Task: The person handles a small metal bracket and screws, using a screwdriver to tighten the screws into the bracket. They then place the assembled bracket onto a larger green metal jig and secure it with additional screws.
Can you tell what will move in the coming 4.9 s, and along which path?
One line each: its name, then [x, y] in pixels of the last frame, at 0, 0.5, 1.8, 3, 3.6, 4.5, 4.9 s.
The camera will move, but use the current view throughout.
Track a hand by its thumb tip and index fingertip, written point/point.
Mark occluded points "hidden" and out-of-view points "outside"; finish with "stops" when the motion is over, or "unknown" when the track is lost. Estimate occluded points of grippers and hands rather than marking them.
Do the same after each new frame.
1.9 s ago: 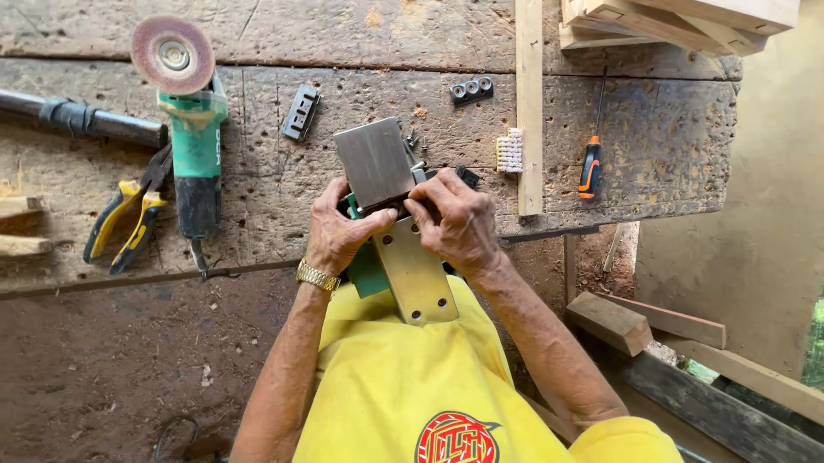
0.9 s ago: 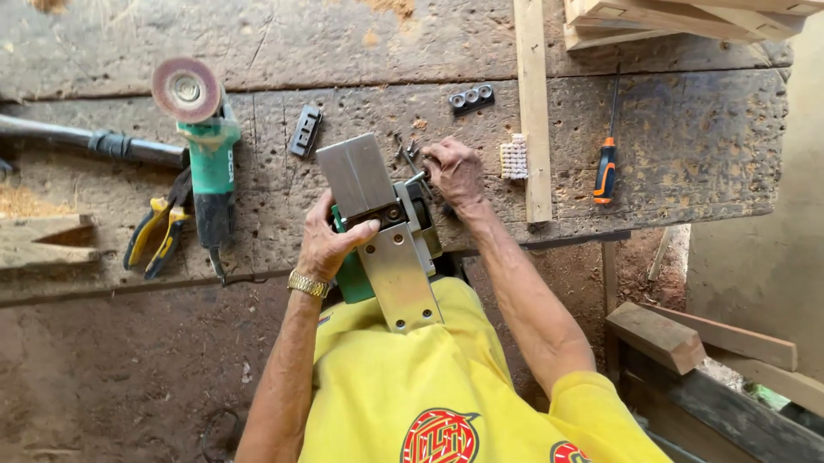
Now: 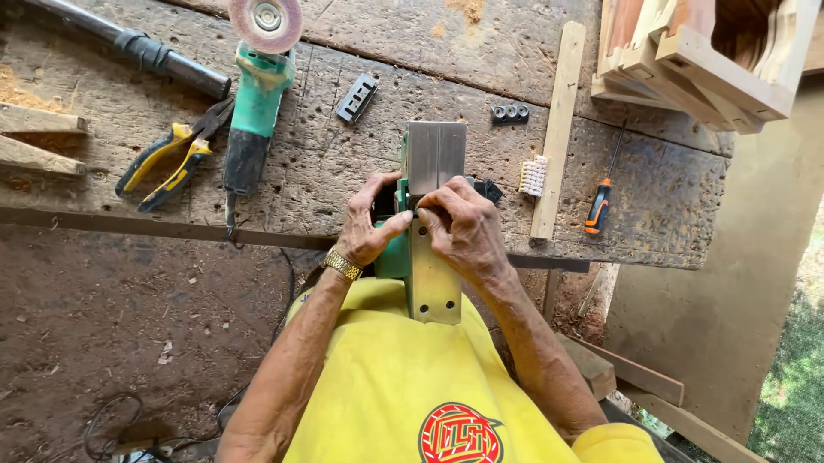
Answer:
green electric planer with metal sole: [430, 221] [430, 224] [431, 227] [435, 242] [432, 242] [442, 242] [448, 237]
left hand: [413, 216]/[405, 175] [410, 216]/[402, 176] [414, 218]/[403, 176] [410, 230]/[400, 189] [410, 233]/[400, 190] [418, 237]/[411, 195] [430, 227]/[421, 185]
right hand: [420, 211]/[422, 208] [419, 212]/[418, 207] [425, 208]/[429, 205] [423, 218]/[424, 201] [429, 212]/[435, 205] [416, 227]/[449, 211] [438, 220]/[445, 218]

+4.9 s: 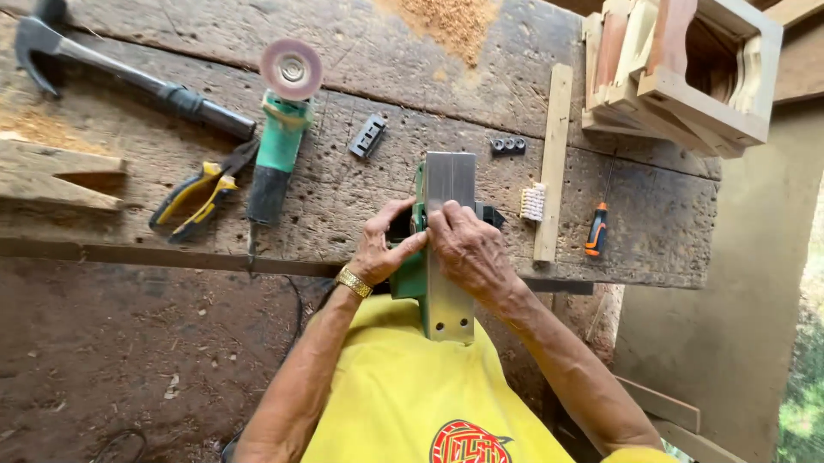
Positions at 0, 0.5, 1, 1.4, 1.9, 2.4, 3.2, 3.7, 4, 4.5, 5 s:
green electric planer with metal sole: [444, 246] [435, 246] [430, 243] [428, 241] [431, 241] [429, 237] [430, 237] [420, 243] [414, 238] [409, 234] [418, 234]
small dark screw: hidden hidden hidden hidden hidden hidden hidden [439, 177] [439, 177] [443, 175] [487, 193]
left hand: [428, 237]/[418, 199] [417, 237]/[410, 202] [411, 234]/[406, 196] [409, 233]/[405, 194] [409, 239]/[406, 196] [406, 235]/[404, 195] [407, 236]/[403, 193] [410, 230]/[395, 206] [403, 228]/[390, 209] [399, 222]/[387, 208] [408, 223]/[389, 203]
right hand: [435, 232]/[441, 229] [424, 217]/[436, 226] [422, 227]/[426, 227] [417, 217]/[426, 217] [421, 210]/[434, 212] [427, 211]/[429, 206] [431, 217]/[432, 208] [500, 195]/[499, 189] [445, 210]/[450, 191] [445, 183]/[444, 170] [495, 179]/[496, 175]

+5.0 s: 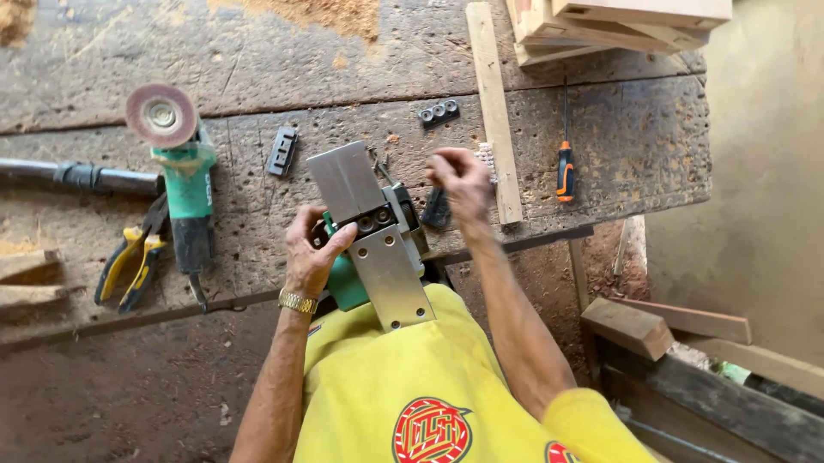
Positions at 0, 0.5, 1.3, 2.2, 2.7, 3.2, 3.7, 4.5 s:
green electric planer with metal sole: [369, 237] [375, 243] [380, 244] [382, 248] [378, 249] [379, 250] [379, 252] [334, 253]
small dark screw: [431, 171] [371, 230] hidden hidden hidden hidden hidden hidden
left hand: [353, 229]/[332, 214] [362, 232]/[342, 215] [361, 239]/[345, 218] [361, 240]/[346, 221] [362, 244]/[344, 221] [360, 244]/[344, 221] [358, 245]/[342, 223] [319, 252]/[316, 243]
right hand: [433, 155]/[436, 149] [376, 231]/[372, 228] [380, 233]/[373, 231] [397, 235]/[388, 225] [357, 237]/[387, 220] [356, 228]/[398, 241] [365, 226]/[392, 237] [344, 238]/[344, 237]

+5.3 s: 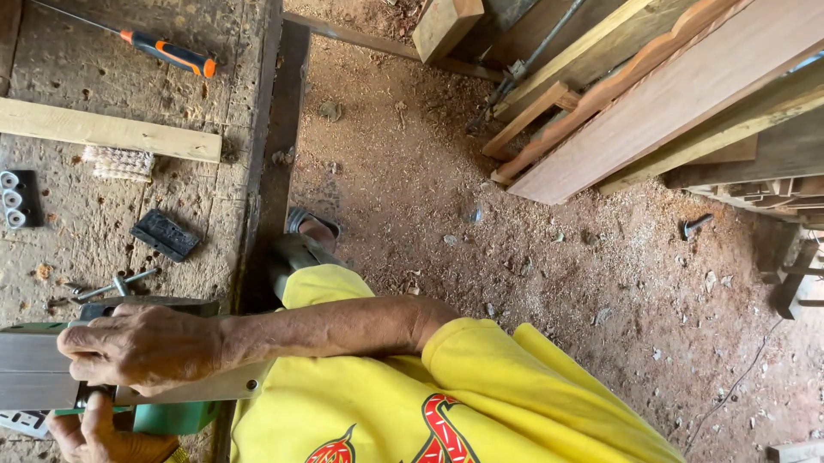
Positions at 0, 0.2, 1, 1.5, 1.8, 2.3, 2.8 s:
left hand: [146, 396]/[103, 388] [155, 404]/[105, 380] [161, 398]/[111, 399] [102, 416]/[86, 402] [130, 393]/[104, 394] [124, 399]/[83, 398] [109, 410]/[66, 391]
right hand: [96, 361]/[81, 364] [86, 398]/[73, 364] [93, 402]/[87, 373] [97, 380]/[94, 379] [92, 388]/[81, 382] [89, 392]/[95, 380] [95, 371]/[92, 369]

